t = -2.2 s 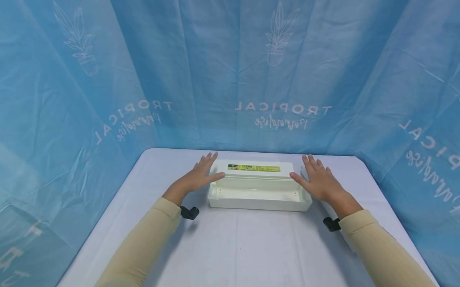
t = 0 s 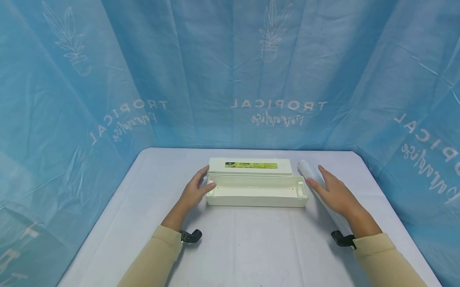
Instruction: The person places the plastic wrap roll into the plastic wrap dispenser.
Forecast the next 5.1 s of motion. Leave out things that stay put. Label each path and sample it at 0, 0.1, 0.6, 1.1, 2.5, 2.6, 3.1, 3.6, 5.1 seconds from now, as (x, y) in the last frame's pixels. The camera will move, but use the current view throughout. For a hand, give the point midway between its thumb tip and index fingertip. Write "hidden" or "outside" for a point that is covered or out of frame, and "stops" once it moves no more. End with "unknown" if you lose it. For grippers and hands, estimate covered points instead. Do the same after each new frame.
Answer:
left hand: (208, 173) (208, 174) (208, 179) (213, 182) stops

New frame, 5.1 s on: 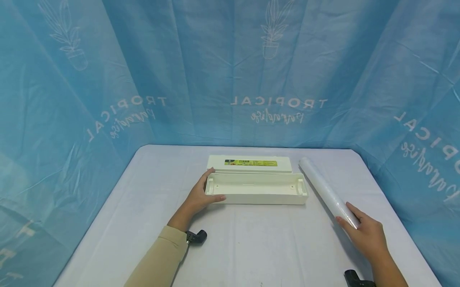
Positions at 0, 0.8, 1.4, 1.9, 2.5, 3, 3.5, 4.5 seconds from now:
plastic wrap roll: (328, 194) (334, 189) (335, 185) (332, 181) (326, 176) (320, 173) (315, 174) (302, 175)
right hand: (336, 210) (342, 207) (343, 202) (342, 198) (336, 192) (330, 188) (326, 188) (314, 186)

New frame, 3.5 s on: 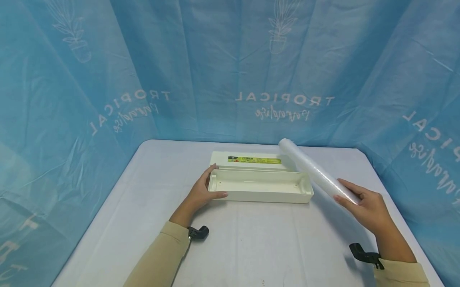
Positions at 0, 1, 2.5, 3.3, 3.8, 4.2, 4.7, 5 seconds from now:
plastic wrap roll: (321, 173) (307, 174) (288, 176) (280, 177) (274, 177) (268, 180) (264, 180) (262, 181)
right hand: (331, 187) (319, 185) (305, 181) (297, 180) (292, 180) (286, 182) (283, 182) (280, 182)

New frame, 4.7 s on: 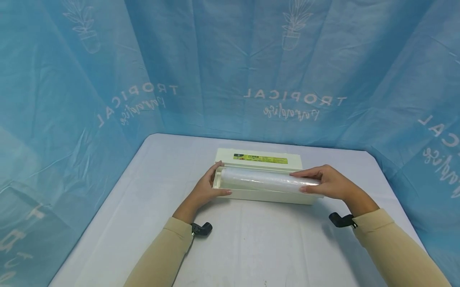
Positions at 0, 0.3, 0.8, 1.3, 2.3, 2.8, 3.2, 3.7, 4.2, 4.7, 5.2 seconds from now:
right hand: (290, 183) (288, 183) (285, 183) (284, 182) (282, 180) (281, 180) (281, 181) (280, 182) (280, 184) (280, 184) (286, 180)

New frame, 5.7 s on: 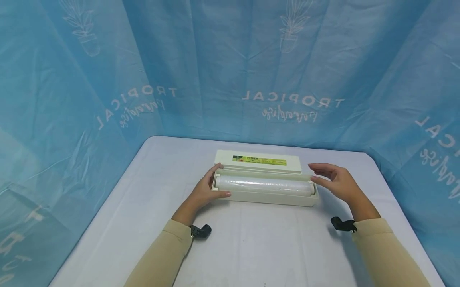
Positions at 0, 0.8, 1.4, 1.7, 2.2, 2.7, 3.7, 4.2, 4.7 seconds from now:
left hand: (221, 177) (221, 178) (221, 178) (221, 177) (217, 172) (208, 152) (218, 154) (224, 155) (226, 157)
right hand: (304, 172) (304, 181) (303, 184) stops

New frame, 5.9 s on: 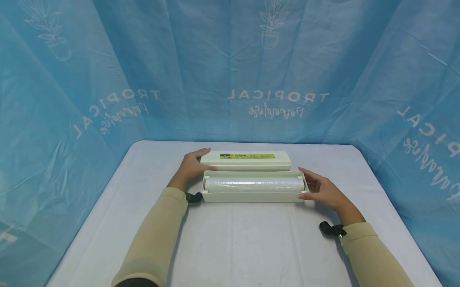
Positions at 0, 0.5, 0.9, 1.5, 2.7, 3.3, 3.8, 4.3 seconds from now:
white dispenser lid with green label: (246, 157) (243, 157) (243, 153) (246, 152) (255, 159) (256, 162) (255, 165) (257, 169)
left hand: (210, 158) (206, 158) (205, 156) (207, 153) (211, 158) (210, 162) (209, 164) (211, 168)

